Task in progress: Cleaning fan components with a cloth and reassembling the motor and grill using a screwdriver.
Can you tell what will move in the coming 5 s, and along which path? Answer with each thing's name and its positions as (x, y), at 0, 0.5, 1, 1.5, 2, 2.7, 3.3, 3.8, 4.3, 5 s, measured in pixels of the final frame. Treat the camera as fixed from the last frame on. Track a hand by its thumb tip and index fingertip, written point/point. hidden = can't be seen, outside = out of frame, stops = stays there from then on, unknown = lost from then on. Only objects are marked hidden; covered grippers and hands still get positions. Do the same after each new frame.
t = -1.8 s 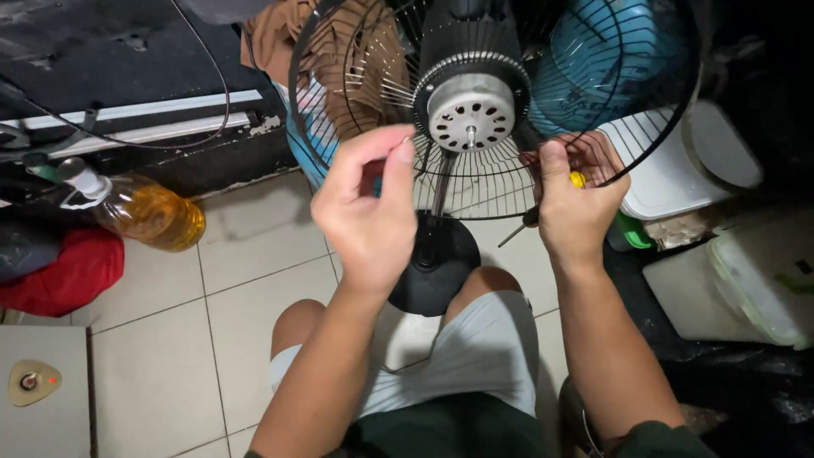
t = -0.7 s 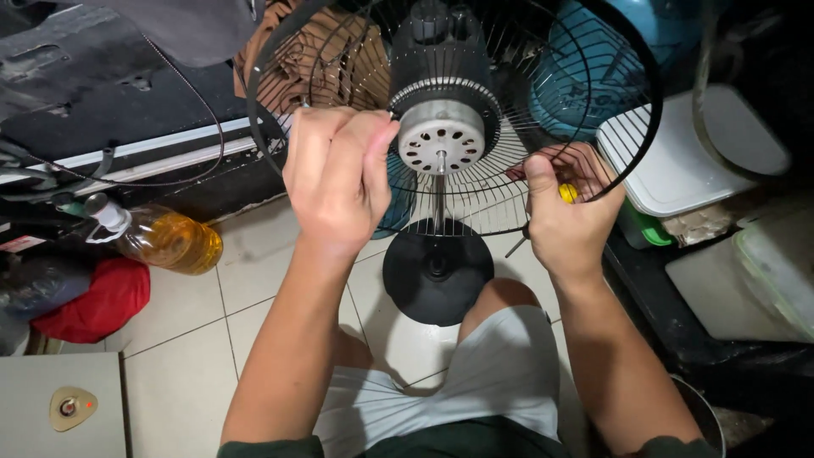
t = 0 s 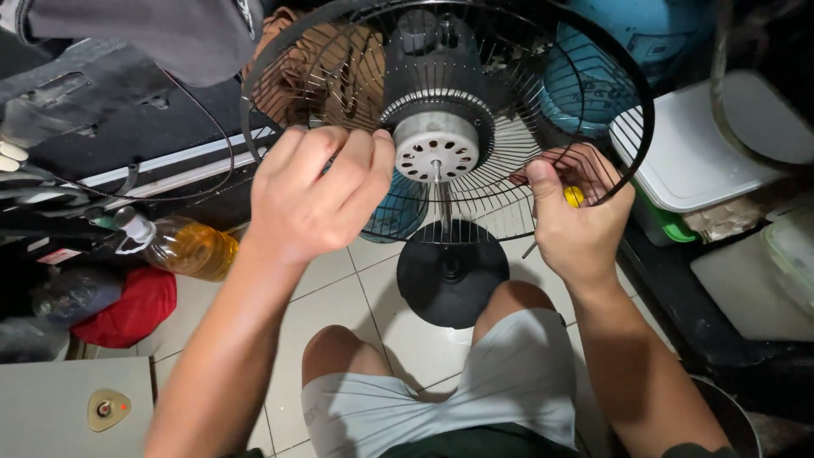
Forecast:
black wire fan grill: (445, 117) (447, 120) (447, 118) (544, 112) (544, 112) (544, 112) (544, 112) (544, 112) (544, 112) (544, 139)
yellow and black screwdriver: (560, 212) (564, 203) (560, 218) (521, 308) (491, 306) (291, 370) (397, 366) (389, 365) (395, 355) (392, 347)
small metal screw: (383, 131) (388, 130) hidden hidden hidden (445, 277) (450, 280) (447, 276) (443, 258) (447, 201)
left hand: (387, 130)/(390, 142) (380, 130)/(375, 128) (361, 183)/(365, 181) (476, 268)/(485, 271) (438, 297)/(430, 273) (217, 428)/(291, 366) (385, 399)/(389, 356) (388, 390)/(379, 353) (392, 385)/(391, 363) (394, 400)/(382, 355)
right hand: (536, 156)/(533, 168) (534, 167)/(537, 168) (536, 173)/(534, 162) (498, 276)/(480, 286) (482, 276)/(470, 288) (466, 258)/(451, 262) (461, 265)/(444, 268) (455, 277)/(439, 279) (475, 300)/(445, 281) (623, 167)/(673, 150)

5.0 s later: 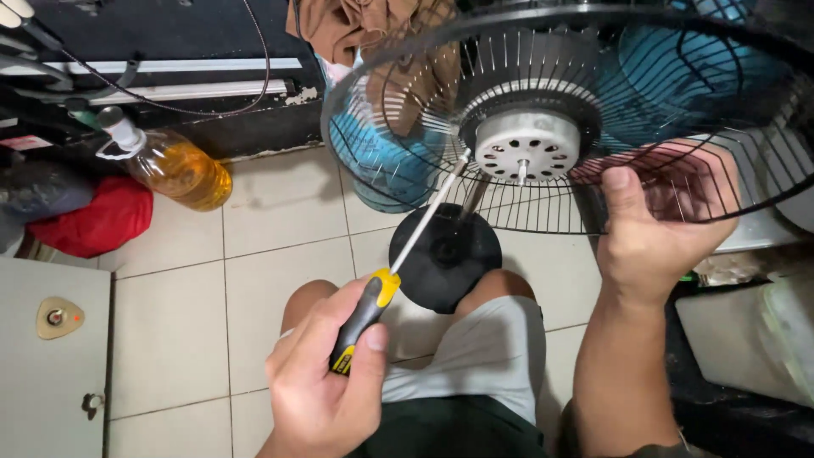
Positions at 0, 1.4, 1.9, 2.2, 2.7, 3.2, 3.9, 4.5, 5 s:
black wire fan grill: (560, 117) (544, 93) (550, 87) (556, 88) (538, 102) (535, 97) (548, 83) (562, 81) (556, 82)
yellow and black screwdriver: (385, 282) (395, 224) (405, 218) (420, 201) (428, 183) (434, 182) (462, 190) (445, 193) (436, 183)
small metal screw: (466, 154) (472, 90) (482, 83) (501, 82) (502, 86) (493, 84) (507, 73) stops
left hand: (378, 332)/(376, 286) (390, 275)/(378, 224) (395, 266)/(371, 212) (372, 275)/(395, 193) (398, 235)/(367, 182) (421, 240)/(403, 194) (443, 265)/(446, 232) (432, 272)/(351, 208) (405, 271)/(345, 194)
right hand: (617, 166)/(661, 156) (609, 157)/(651, 149) (613, 153)/(664, 144) (614, 155)/(680, 144) (605, 146)/(672, 138) (593, 143)/(651, 134) (602, 151)/(649, 140) (607, 154)/(659, 144) (601, 155)/(649, 145)

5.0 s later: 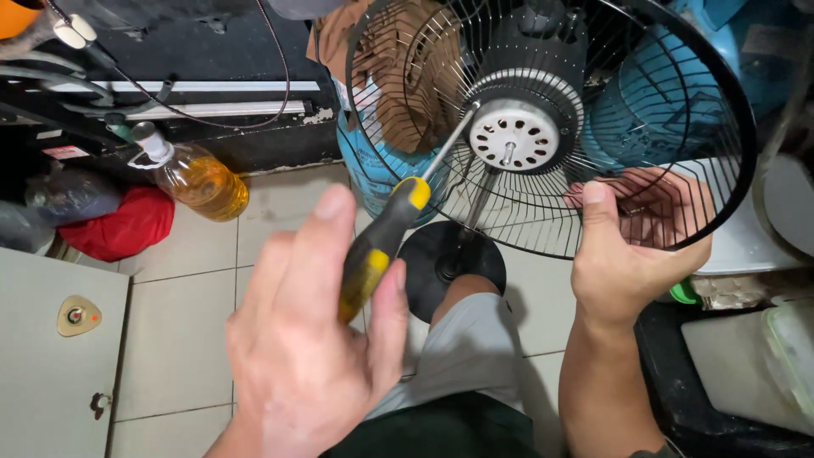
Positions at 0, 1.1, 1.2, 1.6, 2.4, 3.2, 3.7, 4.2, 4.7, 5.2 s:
black wire fan grill: (544, 117) (545, 118) (547, 120) (548, 121) (564, 111) (559, 106) (555, 109) (555, 116) (549, 111) (549, 122)
yellow and black screwdriver: (412, 195) (402, 207) (408, 211) (401, 208) (425, 200) (412, 200) (400, 189) (396, 195) (393, 186) (389, 219)
small metal screw: (476, 106) (470, 111) (469, 115) (461, 113) (461, 110) (450, 103) (453, 106) (459, 113) (455, 107) (455, 117)
left hand: (386, 270)/(330, 195) (378, 255)/(367, 225) (394, 284)/(394, 232) (391, 252)/(365, 216) (451, 293)/(368, 237) (441, 288)/(369, 220) (378, 260)/(319, 193) (367, 234)/(321, 153) (362, 222)/(371, 176) (371, 268)/(361, 214)
right hand: (597, 187)/(640, 178) (601, 188)/(647, 178) (605, 187)/(648, 179) (606, 185)/(658, 174) (621, 181)/(679, 172) (618, 180)/(678, 171) (616, 182)/(676, 172) (611, 182)/(669, 176) (611, 181)/(664, 172) (609, 189)/(667, 184)

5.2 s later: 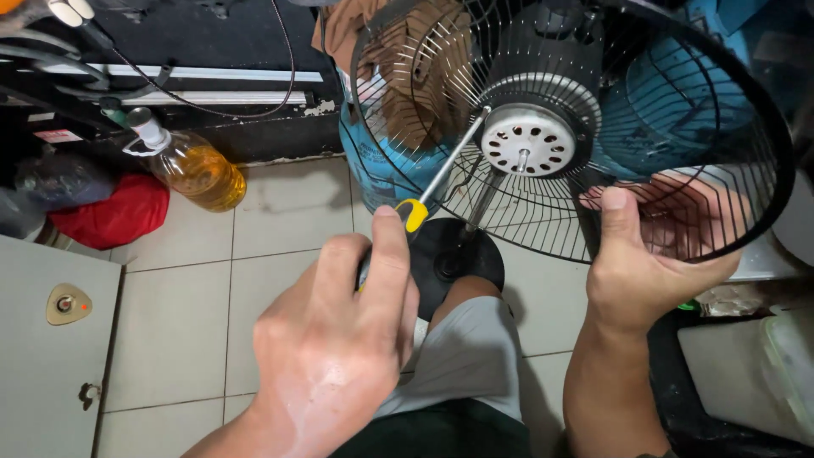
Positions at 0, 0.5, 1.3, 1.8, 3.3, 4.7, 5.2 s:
yellow and black screwdriver: (412, 214) (418, 217) (424, 221) (441, 196) (449, 193) (492, 188) (490, 188)
small metal screw: (487, 109) (488, 114) (498, 106) (502, 102) (517, 106) (565, 111) (562, 117)
left hand: (390, 264)/(385, 208) (400, 261)/(391, 212) (407, 264)/(395, 215) (415, 244)/(412, 185) (413, 236)/(422, 181) (442, 215)/(465, 181) (436, 236)/(473, 183)
right hand: (617, 189)/(677, 185) (619, 192)/(692, 190) (621, 191)/(690, 181) (623, 183)/(687, 171) (632, 177)/(694, 161) (620, 177)/(682, 169) (619, 176)/(677, 170)

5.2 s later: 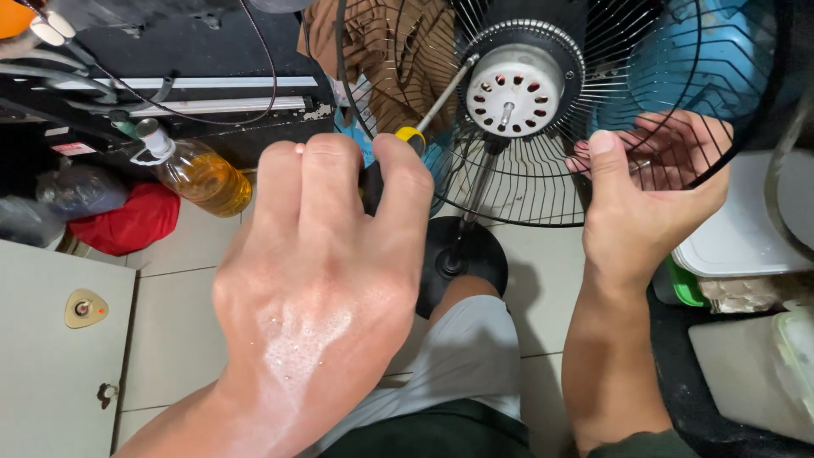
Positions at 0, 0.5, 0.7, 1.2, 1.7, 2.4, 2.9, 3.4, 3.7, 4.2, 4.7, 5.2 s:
black wire fan grill: (547, 79) (547, 79) (549, 81) (554, 79) (558, 71) (553, 69) (551, 72) (557, 75) (559, 74) (564, 90) (451, 172) (476, 253)
yellow and black screwdriver: (411, 140) (406, 144) (404, 149) (408, 147) (410, 145) (403, 152) (404, 156) (408, 146) (411, 145) (399, 186) (386, 263) (435, 316)
small metal screw: (474, 57) (465, 58) (463, 62) (459, 60) (462, 50) (459, 49) (458, 59) (458, 53) (460, 52) (461, 65) hidden hidden
left hand: (362, 193)/(390, 135) (364, 195)/(379, 136) (363, 194)/(380, 145) (364, 186)/(380, 142) (371, 187)/(380, 140) (371, 199)/(377, 147) (374, 206)/(379, 149) (375, 194)/(379, 140) (372, 185)/(372, 136) (389, 234)/(367, 178) (384, 302)/(367, 263) (421, 343)/(426, 337)
right hand: (603, 135)/(664, 121) (607, 135)/(670, 118) (610, 135)/(668, 121) (612, 137)/(675, 125) (615, 137)/(677, 124) (611, 140)/(676, 126) (613, 143)/(677, 130) (617, 143)/(681, 131) (619, 145)/(688, 132) (634, 175)/(685, 145) (609, 250)/(625, 145) (521, 276)/(511, 232)

